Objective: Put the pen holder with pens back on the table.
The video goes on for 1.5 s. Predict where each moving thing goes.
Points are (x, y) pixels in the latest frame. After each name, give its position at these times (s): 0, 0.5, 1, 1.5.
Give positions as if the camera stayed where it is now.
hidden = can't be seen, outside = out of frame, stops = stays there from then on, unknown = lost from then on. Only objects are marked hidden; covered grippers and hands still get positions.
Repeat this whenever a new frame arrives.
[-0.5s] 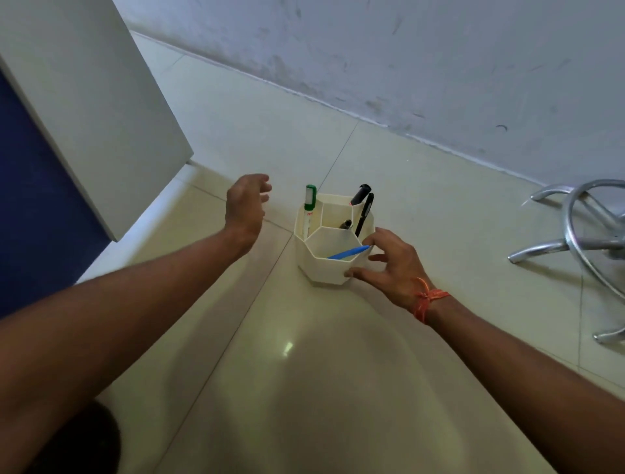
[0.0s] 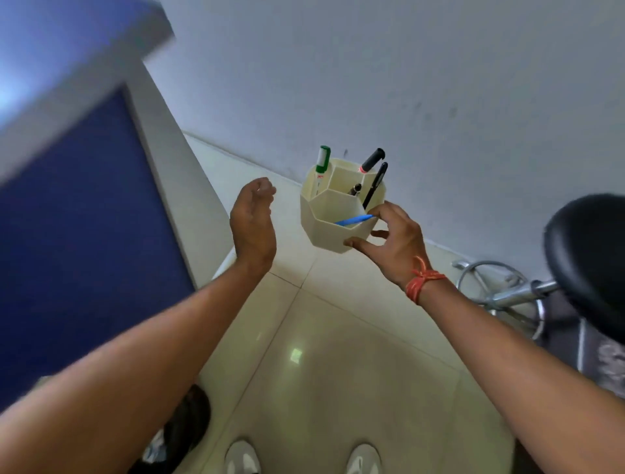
cream pen holder with pens: (341, 205) hidden outside outside

